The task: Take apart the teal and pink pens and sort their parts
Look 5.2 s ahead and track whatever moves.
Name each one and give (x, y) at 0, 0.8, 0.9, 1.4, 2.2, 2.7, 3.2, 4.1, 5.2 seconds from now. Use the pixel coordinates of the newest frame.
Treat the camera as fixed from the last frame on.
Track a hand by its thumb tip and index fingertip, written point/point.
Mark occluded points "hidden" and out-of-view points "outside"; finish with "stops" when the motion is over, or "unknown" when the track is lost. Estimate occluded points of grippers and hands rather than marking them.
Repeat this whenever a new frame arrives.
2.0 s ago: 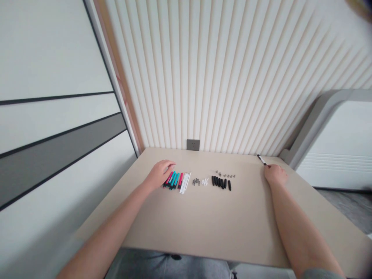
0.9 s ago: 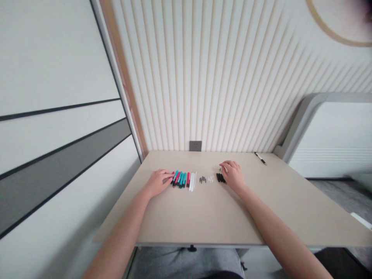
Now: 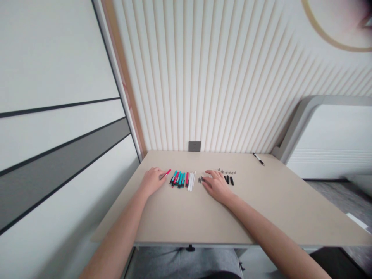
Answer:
pink pen barrel: (166, 174) (173, 167) (173, 167) (181, 175) (189, 180) (190, 182) (192, 179) (188, 177) (190, 182)
left hand: (167, 176)/(168, 174) (172, 170)/(174, 170) (173, 170)/(174, 171) (178, 178)/(181, 176) (184, 184)/(186, 181) (187, 186)/(188, 182) (185, 182)/(186, 181) (180, 180)/(181, 178) (183, 183)/(184, 182)

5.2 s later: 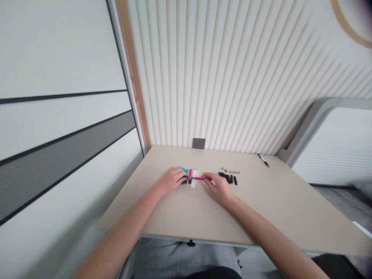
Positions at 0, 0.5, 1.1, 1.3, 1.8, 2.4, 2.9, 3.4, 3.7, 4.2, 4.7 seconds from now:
pink pen barrel: (194, 178) (195, 176) (190, 169) (190, 170) (190, 171) (191, 173) (193, 174) (193, 175) (195, 177) (192, 174) (193, 177)
white ink refill: (196, 178) (196, 178) (196, 178) (196, 178) (200, 185) (197, 189) (207, 176) (206, 177) (205, 179) (207, 175) (206, 178)
left hand: (187, 179)/(188, 178) (188, 178)/(189, 177) (183, 172)/(184, 170) (183, 172)/(184, 171) (183, 173)/(185, 172) (183, 174)/(185, 173) (185, 176)/(186, 175) (185, 176)/(186, 175) (187, 178)/(188, 177) (184, 175)/(185, 174) (185, 177)/(187, 176)
right hand: (206, 180)/(202, 177) (205, 178)/(202, 173) (201, 188)/(195, 185) (201, 191)/(195, 188) (201, 192)/(196, 191) (198, 192)/(194, 191) (211, 178)/(207, 176) (210, 178)/(205, 176) (207, 181)/(203, 177) (212, 178)/(208, 174) (210, 181)/(207, 181)

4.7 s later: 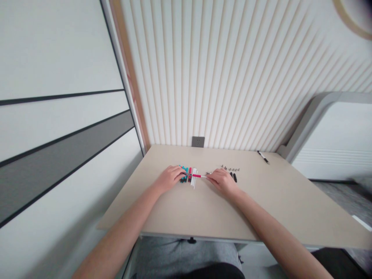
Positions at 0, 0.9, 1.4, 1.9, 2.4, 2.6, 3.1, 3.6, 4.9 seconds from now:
pink pen barrel: (192, 175) (188, 169) (187, 170) (190, 176) (190, 176) (190, 176) (191, 175) (192, 175) (187, 170)
left hand: (185, 176)/(186, 175) (181, 170)/(182, 169) (181, 171)/(182, 170) (184, 175)/(185, 173) (184, 174)/(185, 173) (184, 174)/(185, 173) (185, 175)/(185, 174) (186, 175)/(186, 174) (181, 172)/(182, 170)
right hand: (209, 179)/(206, 179) (213, 176)/(211, 178) (214, 182)/(212, 183) (212, 180)/(210, 180) (214, 176)/(212, 177) (215, 176)/(212, 176) (204, 181)/(204, 183) (204, 178)/(202, 179) (214, 180)/(215, 182)

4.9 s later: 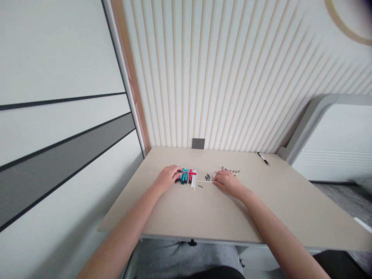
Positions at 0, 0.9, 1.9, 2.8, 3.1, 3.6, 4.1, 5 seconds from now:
small metal spring: (201, 186) (201, 186) (201, 186) (210, 176) (211, 172) (210, 174) (211, 172) (205, 176)
white ink refill: (206, 182) (205, 178) (204, 175) (200, 172) (201, 172) (202, 173) (202, 172) (202, 176)
right hand: (214, 181)/(215, 184) (209, 180)/(207, 181) (208, 178)/(204, 174) (211, 176)/(209, 179) (215, 172)/(213, 173) (213, 173)/(211, 175) (214, 173)/(212, 174) (210, 177)/(207, 176)

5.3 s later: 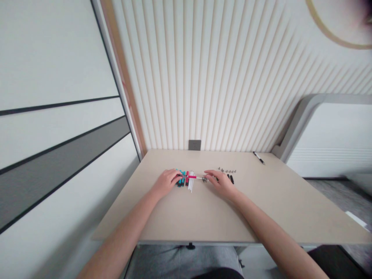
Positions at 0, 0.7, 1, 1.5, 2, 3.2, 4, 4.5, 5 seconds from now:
black pen grip: hidden (219, 175) (218, 176) (217, 169) (211, 169) (202, 175) (204, 179) stops
right hand: (208, 176)/(204, 173) (216, 175)/(217, 178) (216, 176)/(215, 175) (218, 166)/(215, 163) (216, 168)/(214, 166) (206, 178)/(206, 170) (206, 175)/(206, 185) (206, 178)/(205, 183) (206, 178)/(206, 187)

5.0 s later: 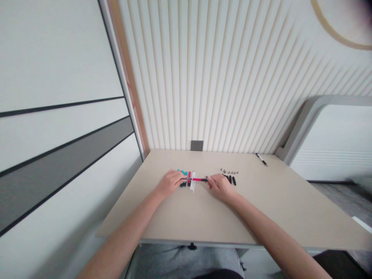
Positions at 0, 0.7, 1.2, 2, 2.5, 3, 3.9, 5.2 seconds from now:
silver pen tip: hidden hidden hidden hidden (225, 170) (215, 170) (209, 176) (209, 180)
right hand: (208, 179)/(208, 188) (208, 185)/(212, 195) (223, 168)/(221, 167) (226, 171)/(225, 171) (227, 171)/(224, 169) (215, 172)/(214, 170) (209, 177)/(206, 174) (207, 182)/(204, 180)

